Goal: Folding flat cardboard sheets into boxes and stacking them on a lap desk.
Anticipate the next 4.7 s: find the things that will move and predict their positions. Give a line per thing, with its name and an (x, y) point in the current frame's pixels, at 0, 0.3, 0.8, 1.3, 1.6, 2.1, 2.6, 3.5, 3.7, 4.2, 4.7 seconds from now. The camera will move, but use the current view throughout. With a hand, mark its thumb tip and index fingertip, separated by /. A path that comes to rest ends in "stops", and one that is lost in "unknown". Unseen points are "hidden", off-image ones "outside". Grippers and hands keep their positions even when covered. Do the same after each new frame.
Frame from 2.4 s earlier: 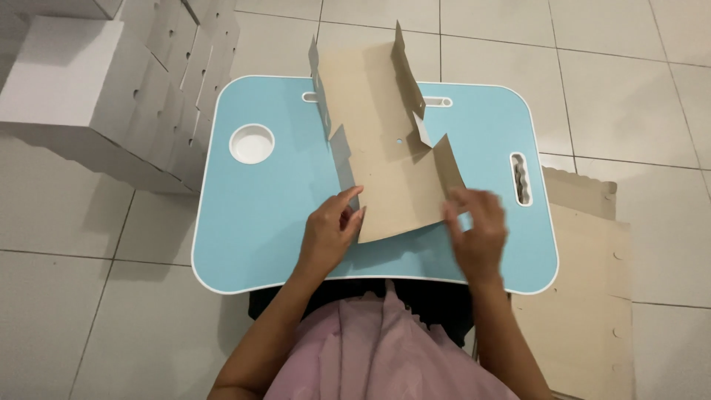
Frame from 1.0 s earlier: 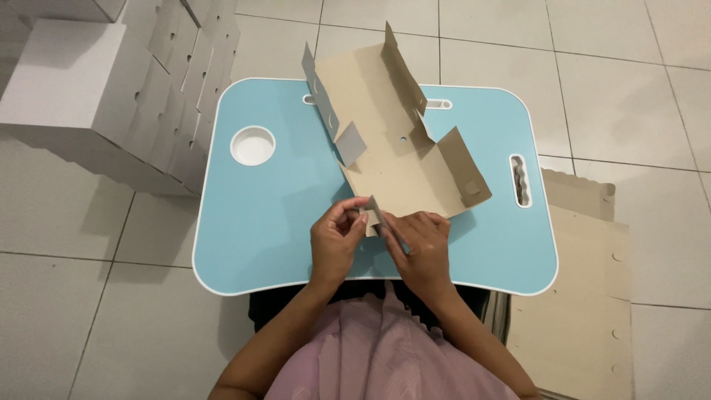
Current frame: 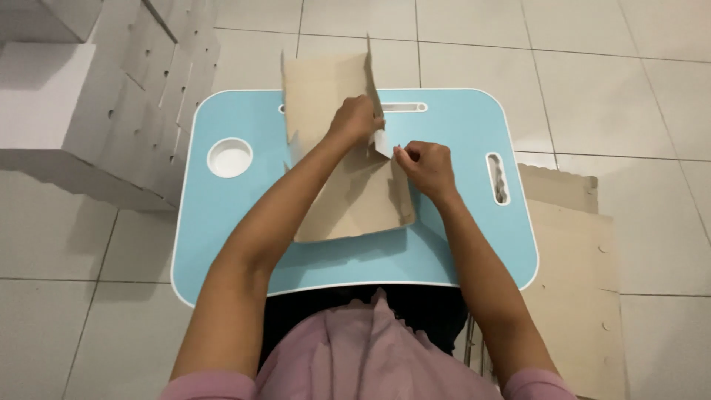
white folding cardboard box with brown inside: (339, 153) (339, 156) (337, 160) (340, 163) (346, 158) (323, 163) (317, 162) (312, 149) (308, 143) (307, 133) (296, 129)
left hand: (378, 120)/(369, 125) (378, 137)/(383, 123) (366, 145)/(376, 129) (370, 152)/(388, 144) (352, 184)/(369, 195) (292, 166)/(296, 169) (358, 283)/(337, 269) (287, 228)/(282, 227) (278, 216)/(274, 215) (258, 193)/(259, 178) (359, 200)/(353, 191)
right hand: (397, 147)/(405, 168) (409, 142)/(405, 156) (403, 144)/(399, 154) (420, 134)/(409, 144) (488, 119)/(480, 118) (439, 142)/(428, 130) (428, 211)/(426, 199) (390, 222)/(392, 222) (381, 206)/(387, 208) (385, 170)/(384, 145) (361, 169)/(360, 170)

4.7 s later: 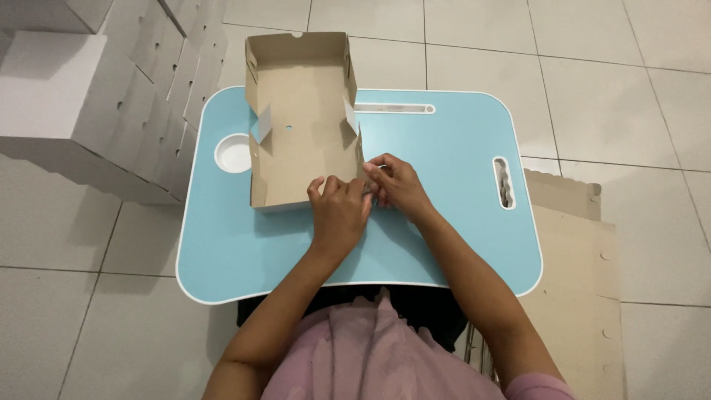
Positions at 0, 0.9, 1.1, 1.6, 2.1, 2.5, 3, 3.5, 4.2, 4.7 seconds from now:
white folding cardboard box with brown inside: (306, 124) (298, 121) (299, 121) (303, 119) (320, 120) (353, 120) (364, 109) (367, 112) (363, 109) (353, 139)
left hand: (367, 197)/(361, 188) (350, 189)/(343, 170) (347, 188)/(343, 169) (345, 189)/(345, 172) (367, 195)/(363, 170) (318, 167)/(317, 148) (337, 174)/(337, 154) (344, 170)/(339, 147) (352, 171)/(328, 137) (305, 202)/(298, 156)
right hand: (369, 166)/(367, 168) (369, 177)/(368, 154) (370, 174)/(370, 151) (369, 176)/(367, 156) (363, 174)/(363, 163) (410, 142)/(423, 155) (351, 185)/(355, 182) (367, 170)/(361, 164) (356, 177)/(354, 177) (403, 149)/(409, 156)

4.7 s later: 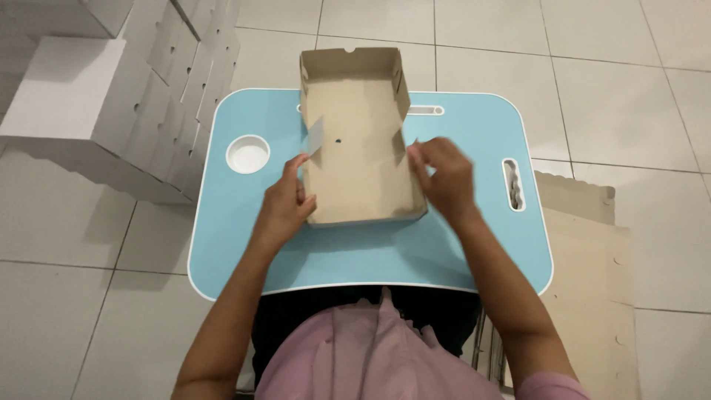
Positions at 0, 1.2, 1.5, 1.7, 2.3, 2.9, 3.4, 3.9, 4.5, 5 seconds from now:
white folding cardboard box with brown inside: (358, 139) (356, 137) (355, 137) (353, 137) (354, 136) (357, 138) (358, 139) (356, 136) (374, 131) (376, 130)
left hand: (310, 202)/(303, 156) (391, 150)/(397, 134) (392, 152)/(399, 135) (390, 153)/(397, 135) (400, 154)/(397, 138) (396, 159)/(403, 141) (400, 159)/(406, 144) (384, 158)/(400, 134) (322, 156)/(315, 142) (330, 159)/(324, 142)
right hand: (408, 148)/(414, 155) (424, 140)/(419, 147) (424, 138)/(419, 147) (425, 138)/(418, 147) (415, 145)/(413, 155) (409, 151)/(412, 159) (418, 142)/(414, 152) (407, 146)/(411, 138) (352, 148)/(352, 130) (350, 156)/(339, 137)

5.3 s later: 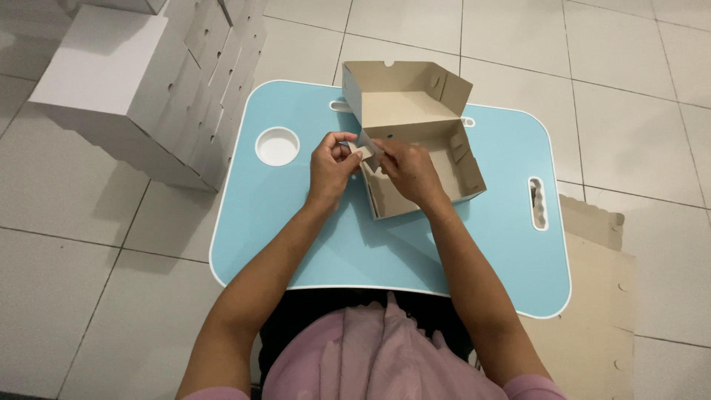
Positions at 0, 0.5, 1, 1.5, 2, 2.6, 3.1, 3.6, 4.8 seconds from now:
left hand: (361, 156)/(356, 139) (360, 156)/(353, 136) (359, 159)/(356, 141) (364, 156)/(353, 143) (364, 154)/(351, 143) (361, 152)/(349, 141) (355, 150)/(347, 143) (359, 144)/(354, 141) (356, 102)/(357, 84)
right hand: (382, 157)/(372, 139) (382, 160)/(374, 139) (381, 161)/(372, 142) (375, 163)/(368, 144) (371, 162)/(364, 152) (371, 163)/(362, 150) (378, 155)/(371, 144) (362, 175)/(354, 152) (489, 122)/(469, 105)

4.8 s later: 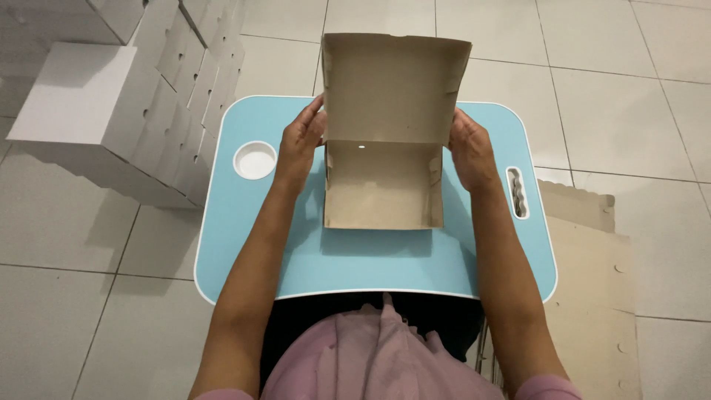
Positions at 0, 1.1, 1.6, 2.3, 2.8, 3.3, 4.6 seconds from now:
white folding cardboard box with brown inside: (387, 139) (383, 158) (378, 157) (375, 154) (374, 147) (238, 106) (48, 86)
left hand: (322, 113)/(324, 95) (313, 143)/(325, 117) (317, 146)/(325, 119) (353, 146)/(339, 114) (345, 145)/(314, 124) (210, 144)/(156, 114) (225, 119)/(187, 90)
right hand: (456, 119)/(437, 104) (442, 138)/(429, 120) (426, 147)/(417, 118) (401, 152)/(403, 116) (414, 141)/(413, 121) (419, 137)/(405, 118) (413, 142)/(398, 132)

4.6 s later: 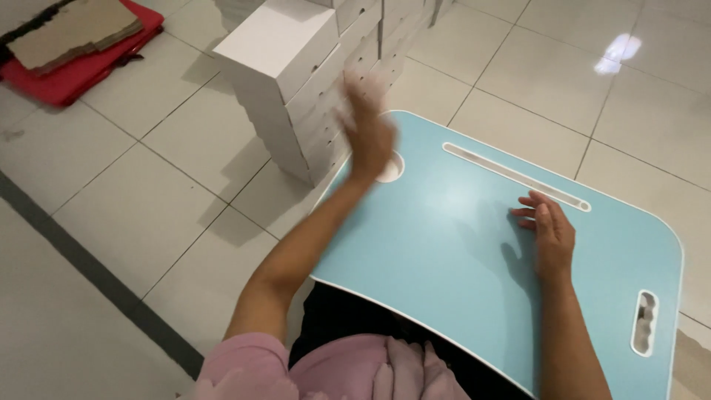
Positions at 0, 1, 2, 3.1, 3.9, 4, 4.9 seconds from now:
flat brown die-cut cardboard sheet: (691, 383) (691, 383) (691, 383) outside outside outside outside
left hand: (379, 118)/(366, 85) (556, 300)/(565, 262) (578, 350)/(599, 318) stops
right hand: (546, 207)/(532, 192) (581, 325)/(607, 326) (570, 341)/(594, 325) (615, 381)/(611, 377) (611, 382)/(625, 362) (611, 381)/(620, 359) (599, 387)/(621, 370)

